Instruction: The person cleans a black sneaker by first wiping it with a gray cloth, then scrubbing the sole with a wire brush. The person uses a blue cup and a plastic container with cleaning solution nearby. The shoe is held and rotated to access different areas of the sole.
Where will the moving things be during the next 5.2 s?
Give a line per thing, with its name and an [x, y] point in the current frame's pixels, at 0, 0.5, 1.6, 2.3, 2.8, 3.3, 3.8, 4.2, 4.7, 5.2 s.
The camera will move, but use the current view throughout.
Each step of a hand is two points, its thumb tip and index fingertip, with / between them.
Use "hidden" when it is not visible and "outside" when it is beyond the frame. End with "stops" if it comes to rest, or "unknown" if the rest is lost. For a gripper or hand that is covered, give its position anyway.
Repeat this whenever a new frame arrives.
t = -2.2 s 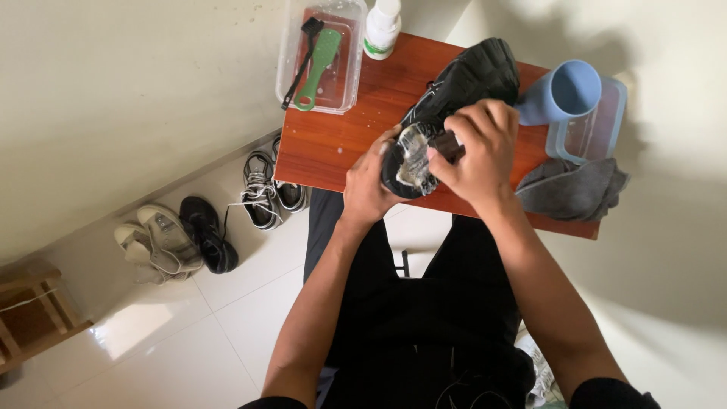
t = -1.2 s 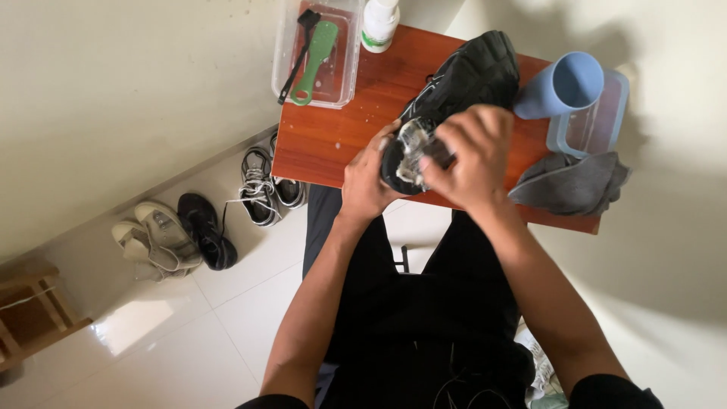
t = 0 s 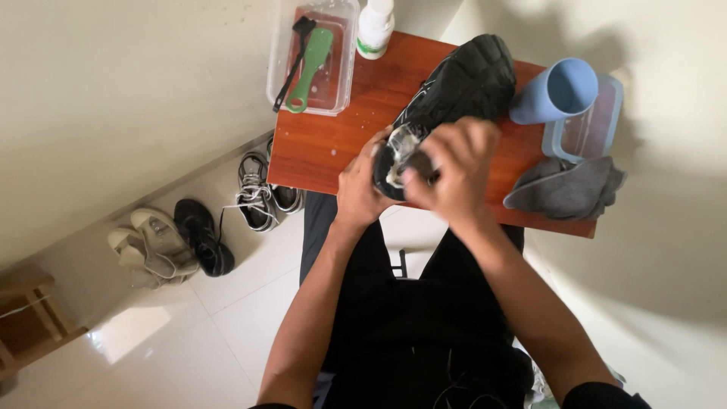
dark wooden scrub brush: [420, 166] [418, 168] [431, 148] [435, 153] [469, 172] [452, 196] [437, 177] [419, 161] [425, 196] [398, 123]
right hand: [402, 174]/[421, 150] [399, 178]/[418, 154] [414, 157]/[434, 136] [412, 164]/[435, 140] [469, 186]/[489, 151] [449, 212]/[461, 175] [435, 194]/[443, 155] [418, 179]/[426, 142] [426, 212]/[430, 176] [399, 142]/[405, 99]

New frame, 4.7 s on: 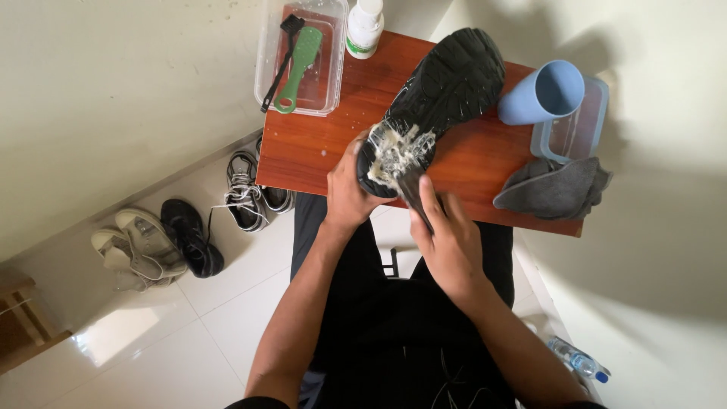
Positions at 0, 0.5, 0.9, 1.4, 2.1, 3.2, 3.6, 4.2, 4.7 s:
dark wooden scrub brush: [416, 197] [389, 123] [428, 178] [388, 119] [431, 175] [390, 121] [418, 151] [429, 172] [433, 206]
left hand: [411, 189]/[371, 136] [406, 195]/[373, 140] [412, 191]/[374, 141] [407, 189]/[375, 144] [410, 183]/[380, 143] [407, 187]/[378, 145] [415, 186]/[385, 146] [413, 187]/[381, 142] [411, 187]/[376, 140]
right hand: [416, 213]/[420, 177] [389, 142]/[395, 99] [427, 197]/[433, 158] [390, 140]/[395, 94] [430, 192]/[437, 152] [395, 141]/[395, 102] [419, 169]/[422, 126] [429, 190]/[434, 151] [430, 224]/[441, 188]

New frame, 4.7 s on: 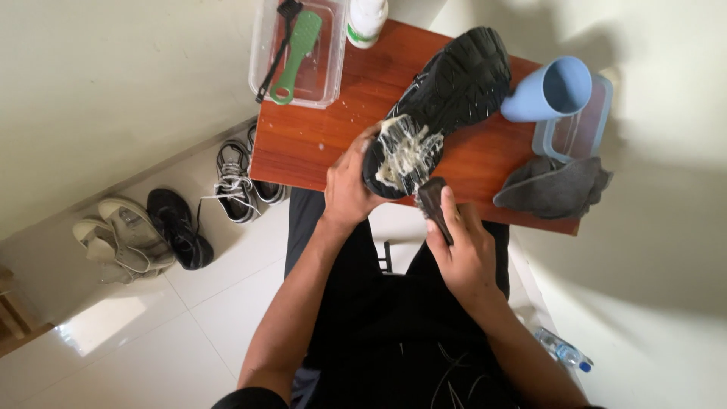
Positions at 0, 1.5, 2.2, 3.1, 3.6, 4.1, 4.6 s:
dark wooden scrub brush: [435, 207] [427, 156] [441, 181] [430, 165] [454, 195] [420, 148] [452, 201]
right hand: [432, 225]/[444, 188] [424, 171]/[435, 132] [436, 197]/[450, 158] [424, 181]/[443, 138] [450, 210]/[470, 173] [417, 162]/[435, 121] [446, 218]/[464, 180]

